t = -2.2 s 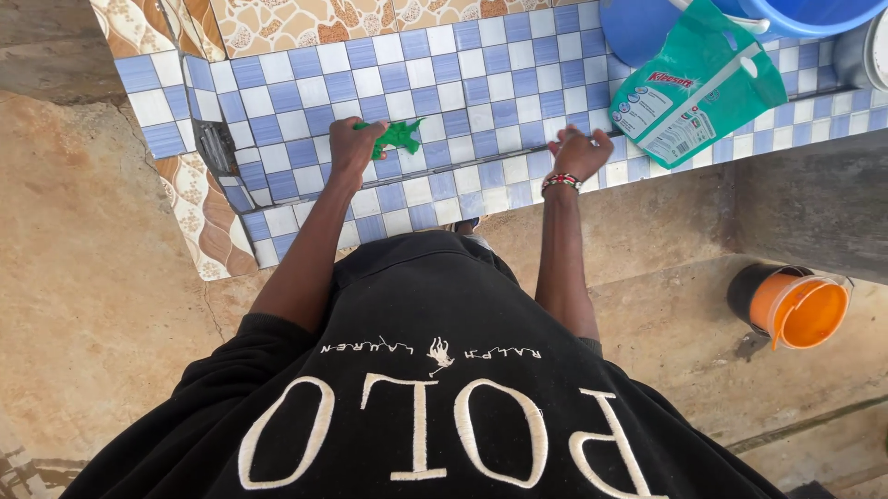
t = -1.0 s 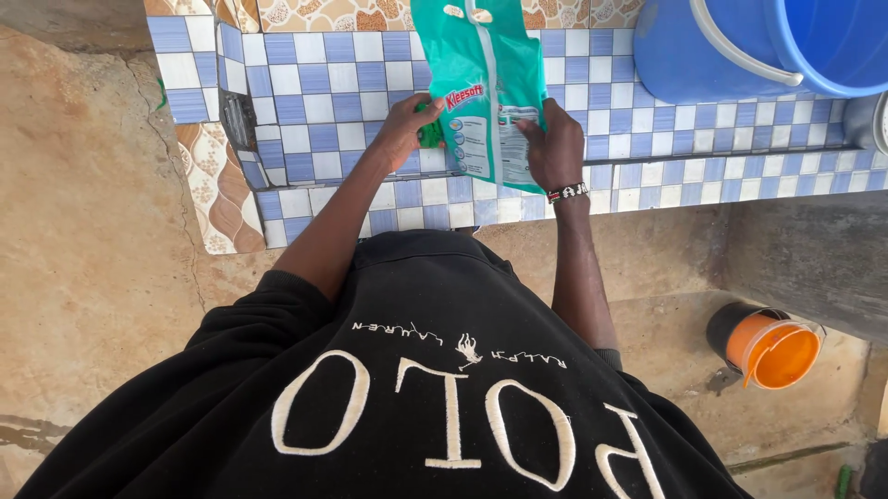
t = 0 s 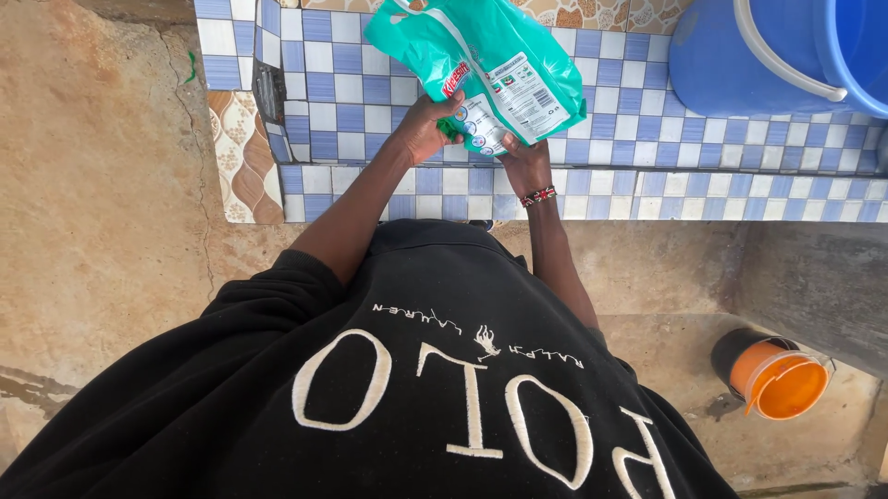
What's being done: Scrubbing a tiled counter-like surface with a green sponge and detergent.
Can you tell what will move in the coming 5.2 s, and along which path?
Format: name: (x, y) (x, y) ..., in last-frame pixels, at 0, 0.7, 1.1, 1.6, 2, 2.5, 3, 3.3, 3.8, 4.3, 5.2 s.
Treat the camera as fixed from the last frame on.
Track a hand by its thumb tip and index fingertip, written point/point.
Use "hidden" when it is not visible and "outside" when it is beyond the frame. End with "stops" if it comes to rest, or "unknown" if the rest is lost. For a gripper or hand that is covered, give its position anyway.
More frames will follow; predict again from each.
green mesh sponge: (448, 129) (414, 105) (417, 106) (423, 112) (422, 112) (424, 114) (427, 114) (429, 116) (425, 113) (432, 111) (422, 118)
teal Kleesoft detergent bag: (483, 72) (470, 76) (466, 77) (460, 85) (463, 86) (465, 89) (468, 81) (470, 82) (493, 74) (514, 81) (614, 91)
left hand: (459, 94)/(464, 92) (383, 68)/(420, 71) (387, 79)/(425, 78) (403, 79)/(425, 80) (404, 80)/(423, 79) (409, 85)/(426, 83) (404, 88)/(430, 90) (406, 88)/(429, 93) (401, 88)/(430, 88) (403, 85)/(433, 85) (395, 90)/(425, 97)
right hand: (504, 139)/(512, 107) (499, 116)/(517, 88) (499, 112)/(513, 79) (496, 114)/(515, 91) (503, 113)/(518, 89) (508, 108)/(522, 91) (508, 112)/(522, 82) (508, 113)/(523, 81) (528, 119)/(536, 87) (541, 136)/(520, 124) (622, 129)/(588, 107)

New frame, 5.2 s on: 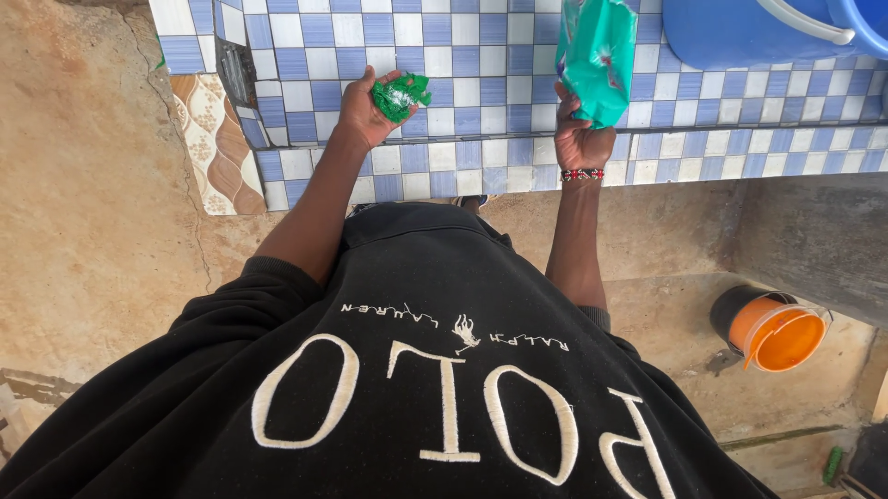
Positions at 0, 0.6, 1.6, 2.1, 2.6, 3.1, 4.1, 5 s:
green mesh sponge: (400, 96) (398, 100) (423, 97) (433, 95) (442, 93) (455, 93) (412, 114) (424, 109)
teal Kleesoft detergent bag: (599, 55) (658, 75) stops
left hand: (368, 66)/(401, 72) (369, 70)/(397, 78) (407, 89)/(414, 85) (402, 92)/(397, 87) (391, 98)/(383, 82) (425, 117)/(420, 107) (398, 92)/(399, 97) (404, 113)/(398, 87)
right hand: (610, 96)/(573, 74) (570, 81)/(564, 77) (436, 90)/(437, 84) (458, 86)/(462, 85) (486, 82)/(484, 86) (495, 84)/(496, 88) (428, 120)/(413, 107) (435, 100)/(449, 90)

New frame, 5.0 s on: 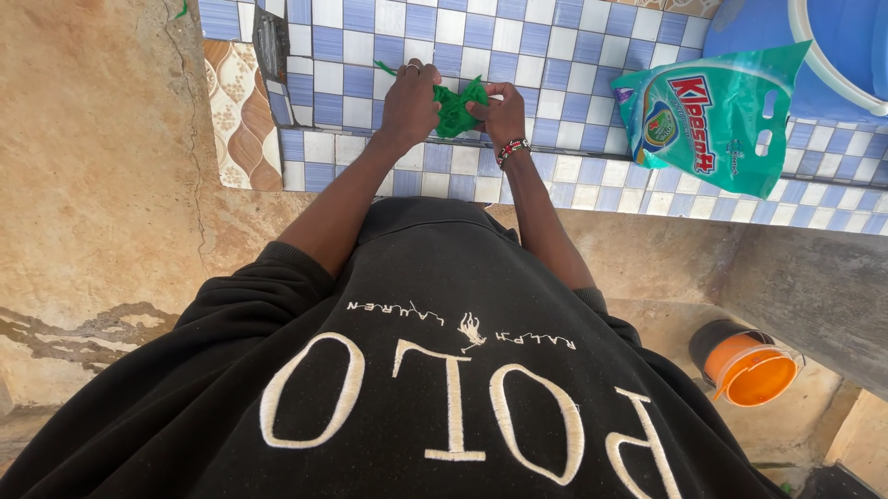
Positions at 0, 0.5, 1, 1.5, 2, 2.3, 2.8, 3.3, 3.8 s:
green mesh sponge: (457, 108) (477, 108) (476, 83) (486, 76) (481, 75) (458, 92) (457, 120) (475, 80) (492, 57)
left hand: (436, 110)/(434, 83) (465, 114)/(462, 104) (467, 78)/(459, 97) (488, 101)/(479, 102) (463, 77)/(475, 82) (442, 51)/(463, 76) (461, 82)/(458, 91) (429, 63)/(406, 39) (406, 95)/(386, 74)
right hand: (469, 101)/(485, 93) (481, 101)/(483, 76) (486, 76)/(493, 51) (498, 63)/(497, 39) (498, 58)/(500, 33) (470, 111)/(468, 77) (460, 104)/(467, 102) (501, 74)/(525, 43) (435, 84)/(482, 46)

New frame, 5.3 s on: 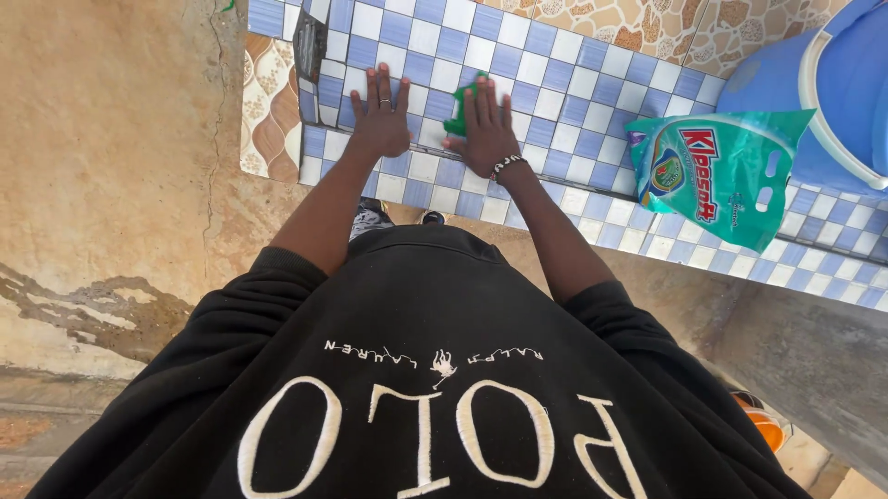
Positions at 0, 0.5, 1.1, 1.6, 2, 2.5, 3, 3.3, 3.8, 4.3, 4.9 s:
green mesh sponge: (468, 107) (537, 91) (488, 94) (482, 90) (484, 116) (496, 104) (466, 112) (590, 101) (618, 113) (613, 104) (592, 94)
left hand: (413, 132)/(403, 74) (414, 138)/(411, 78) (399, 136)/(414, 80) (390, 126)/(408, 83) (396, 132)/(404, 79) (431, 150)/(410, 89) (432, 144)/(407, 88) (428, 139)/(406, 85) (426, 140)/(407, 82) (421, 138)/(405, 80) (420, 135)/(405, 78)
right hand: (447, 133)/(480, 85) (484, 101)/(532, 75) (453, 116)/(496, 77) (461, 109)/(505, 71) (466, 139)/(497, 93) (464, 139)/(486, 90) (451, 135)/(487, 89) (554, 97)/(609, 90) (613, 105)/(629, 110) (578, 99)/(637, 97) (556, 96)/(606, 81)

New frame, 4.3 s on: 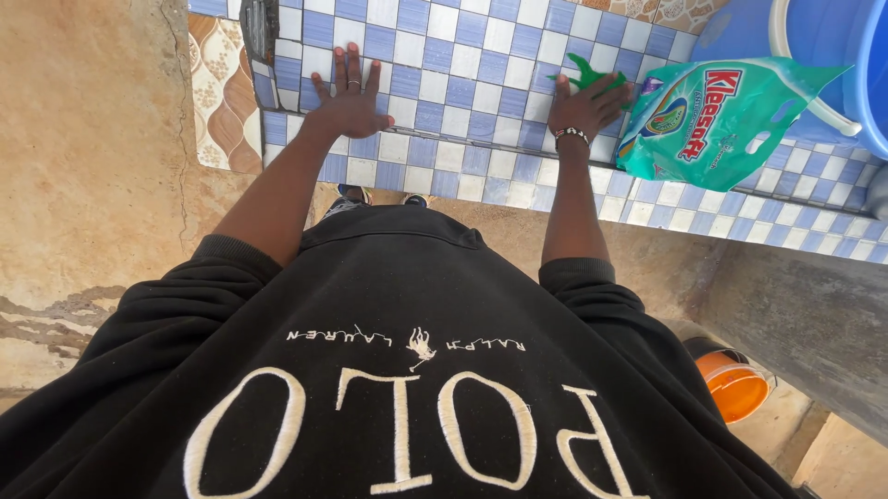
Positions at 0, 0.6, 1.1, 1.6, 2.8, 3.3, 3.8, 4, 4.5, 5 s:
green mesh sponge: (591, 80) (570, 71) (510, 76) (444, 74) (541, 111) (435, 133) (474, 131) (421, 123) (503, 112) (555, 77)
right hand: (555, 77)/(615, 73) (533, 74)/(583, 57) (474, 91)/(521, 61) (428, 107)/(434, 61) (499, 101)/(564, 112) (451, 137)/(456, 140) (482, 132)/(491, 133) (436, 126)/(438, 125) (470, 124)/(478, 127) (494, 81)/(553, 64)

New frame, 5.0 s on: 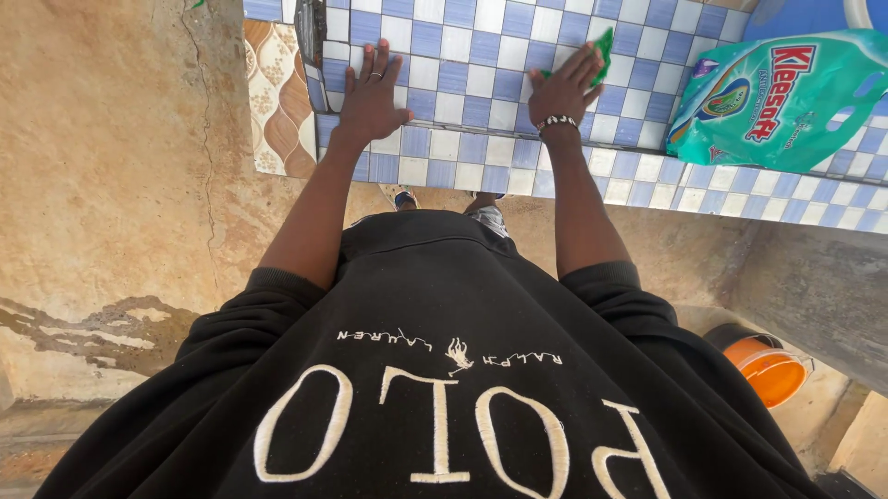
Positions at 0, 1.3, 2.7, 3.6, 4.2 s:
green mesh sponge: (590, 61) (454, 41) (480, 18) (556, 37) (534, 23)
left hand: (412, 114)/(396, 51) (389, 57)/(367, 30) (378, 72)/(365, 60) (415, 16)/outside (417, 11)/outside
right hand: (526, 69)/(587, 48) (441, 96)/(437, 70) (445, 69)/(453, 30) (521, 44)/(573, 31) (480, 40)/(533, 10)

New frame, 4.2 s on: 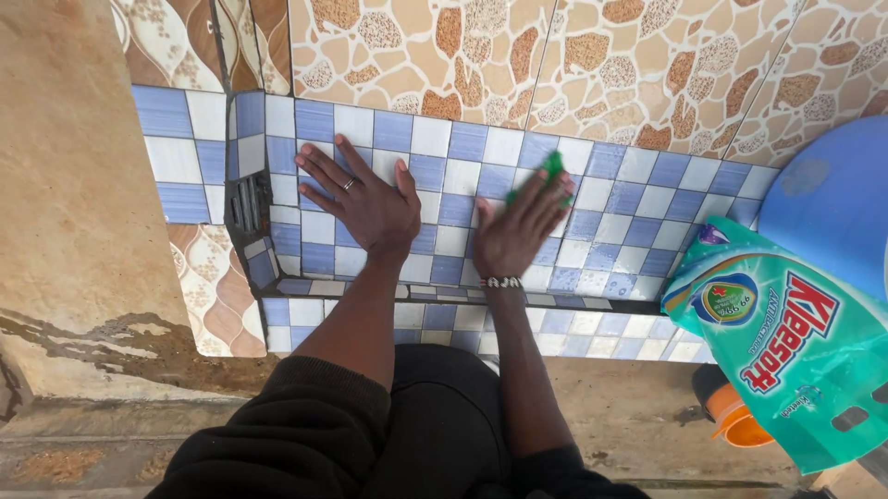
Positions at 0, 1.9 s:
green mesh sponge: (545, 180) (589, 7)
right hand: (478, 189)/(546, 164) (522, 9)/outside

